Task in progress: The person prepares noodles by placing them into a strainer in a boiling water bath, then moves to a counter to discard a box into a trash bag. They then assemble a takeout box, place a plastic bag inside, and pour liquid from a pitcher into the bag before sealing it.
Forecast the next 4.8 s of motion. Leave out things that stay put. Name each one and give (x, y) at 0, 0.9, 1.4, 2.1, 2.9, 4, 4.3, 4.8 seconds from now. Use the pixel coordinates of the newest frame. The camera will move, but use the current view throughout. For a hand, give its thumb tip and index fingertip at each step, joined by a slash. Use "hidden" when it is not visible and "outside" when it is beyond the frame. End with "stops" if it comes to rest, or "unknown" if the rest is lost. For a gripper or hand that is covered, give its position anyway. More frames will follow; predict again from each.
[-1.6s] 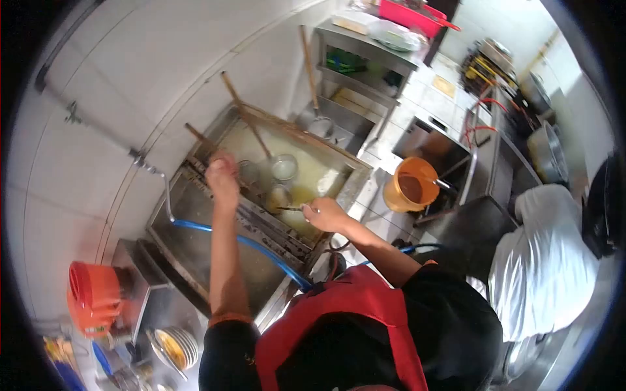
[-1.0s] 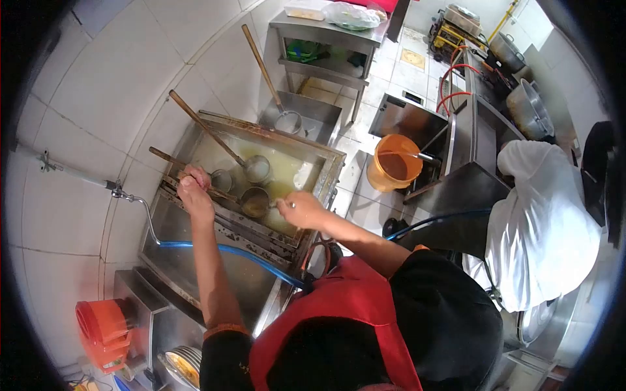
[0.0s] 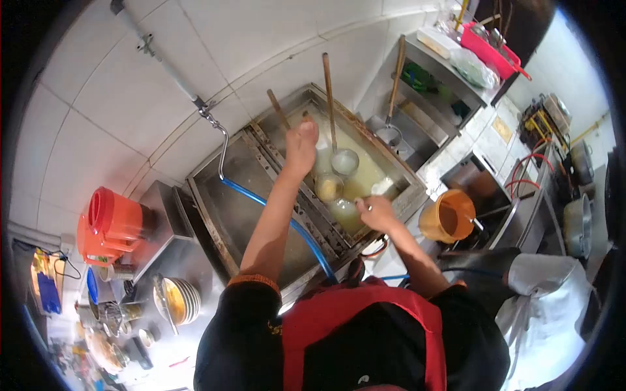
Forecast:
small metal stirring utensil: (352, 205) (344, 201) (347, 204) (418, 144) hidden hidden hidden hidden
left hand: (306, 123)/(309, 139) (295, 123)/(301, 138) (293, 124)/(298, 139) (288, 120)/(295, 138) (275, 119)/(284, 128) (204, 115)/(198, 104) (196, 160)/(193, 147) (269, 365)/(269, 362)
right hand: (359, 202)/(363, 206) (355, 202)/(360, 209) (352, 207)/(358, 211) (417, 148)/(421, 150) (413, 244)/(410, 237) (350, 309)/(349, 303) (335, 311)/(334, 307) (335, 329)/(335, 326)

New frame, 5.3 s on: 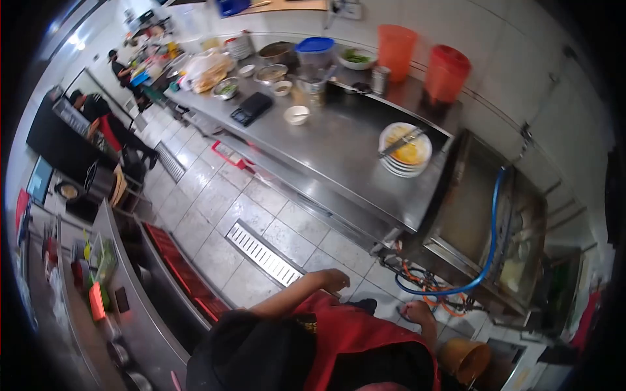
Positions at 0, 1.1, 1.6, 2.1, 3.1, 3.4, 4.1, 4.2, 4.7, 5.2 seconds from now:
clean yellow and white takeout box: hidden hidden hidden hidden hidden hidden hidden (35, 196) (120, 221) (103, 223)
left hand: (344, 285)/(347, 286) (213, 301)/(216, 303) (220, 294)/(228, 299) (129, 350)/(127, 351) unknown
right hand: (407, 310)/(403, 312) (284, 240)/(290, 243) (200, 155)/(206, 156) (158, 157)/(158, 155) (208, 223)/(211, 225) (218, 226)/(224, 229) (209, 217)/(211, 219) (195, 217)/(197, 218) (144, 204)/(144, 206) (115, 210)/(108, 203)

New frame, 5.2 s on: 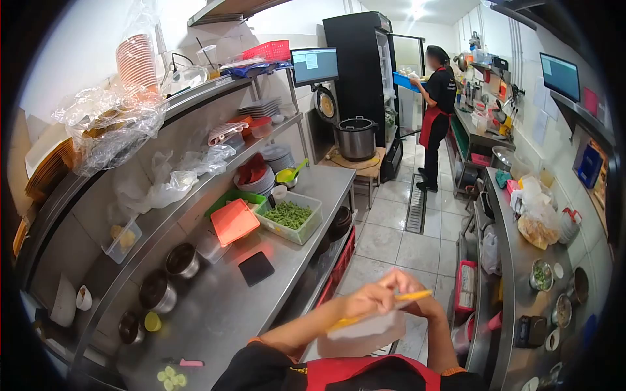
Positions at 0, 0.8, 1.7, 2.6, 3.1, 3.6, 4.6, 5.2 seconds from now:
clean yellow and white takeout box: (370, 325) (399, 272) (385, 217) (382, 180) (406, 191) (527, 236) (539, 263) (555, 232)
left hand: (381, 308)/(376, 311) (382, 278)/(383, 277) (381, 202)/(380, 202) (366, 168)/(366, 169) (386, 180)/(378, 174) (411, 196)/(408, 191) (454, 202)/(456, 203) (500, 174)/(502, 174)
right hand: (391, 306)/(393, 278) (424, 271)/(416, 273) (381, 206)/(380, 208) (390, 177)/(386, 177) (427, 191)/(426, 191) (529, 249)/(533, 251) (543, 271)/(544, 276) (550, 199)/(552, 200)

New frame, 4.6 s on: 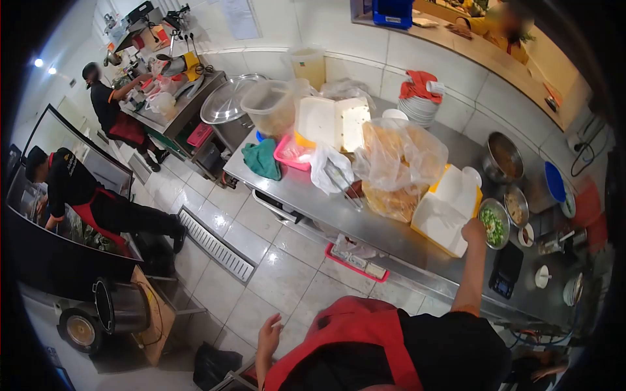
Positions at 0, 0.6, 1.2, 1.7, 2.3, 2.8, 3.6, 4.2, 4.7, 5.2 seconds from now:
clean yellow and white takeout box: (446, 210) (451, 173) (451, 173) (451, 173) (446, 272) (419, 330) (439, 323) (458, 199) (451, 192) hidden
stained yellow and white takeout box: (333, 123) (333, 123) (330, 123) (317, 77) (471, 172) (460, 205) (471, 173) (359, 93) (181, 114) (187, 234)
left hand: (280, 323)/(278, 313) (257, 182)/(260, 174) (296, 127)/(300, 117) (271, 78)/(270, 65) (454, 106)/(474, 107) (473, 156)/(490, 164) (467, 103)/(481, 104) (303, 49)/(314, 37) (146, 134)/(140, 121) (159, 254)/(155, 244)
right hand: (465, 220)/(469, 218) (356, 99)/(358, 94) (374, 82)/(373, 80) (501, 240)/(505, 251) (464, 316)/(465, 314) (417, 378)/(416, 373) (448, 371)/(445, 366) (478, 232)/(485, 234) (492, 164)/(498, 161) (348, 96)/(344, 94)

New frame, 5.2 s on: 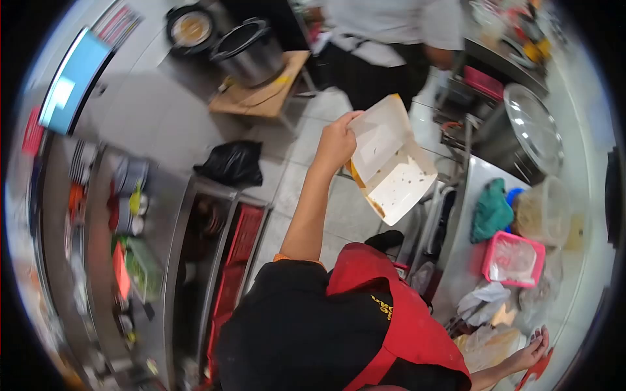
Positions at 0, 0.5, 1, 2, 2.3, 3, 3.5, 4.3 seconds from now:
stained yellow and white takeout box: (389, 159) (251, 235) (224, 218) (195, 139) (198, 126) (178, 156) (199, 157) (216, 161)
left hand: (345, 131)/(357, 115) (233, 205)/(243, 195) (204, 177)/(208, 172) (181, 156)/(179, 154) (172, 181)/(165, 182) (218, 220)/(213, 224) (247, 190)/(243, 190) (223, 169)/(222, 175)
right hand: (541, 338)/(545, 330) (383, 264)/(385, 241) (261, 201)/(262, 203) (207, 123)/(208, 125) (207, 115)/(202, 112) (186, 152)/(182, 149) (201, 154)/(198, 155) (216, 158)/(213, 160)

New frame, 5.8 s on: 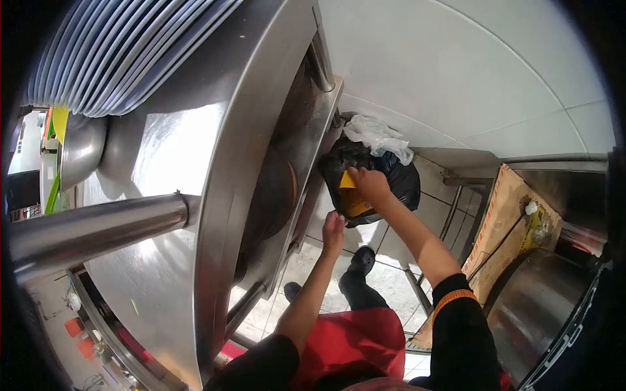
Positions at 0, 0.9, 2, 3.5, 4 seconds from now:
stained yellow and white takeout box: (353, 194) (358, 218) (364, 158) hidden hidden
black trash bag: (379, 178) (372, 200) (371, 186) hidden hidden
left hand: (340, 214)/(340, 220) (332, 226)/(316, 236) (326, 185)/(324, 178) outside (207, 386)/(208, 381)
right hand: (358, 187)/(355, 171) (359, 199)/(358, 180) (409, 146)/(409, 146) (179, 331)/(183, 328) (151, 318)/(154, 315)

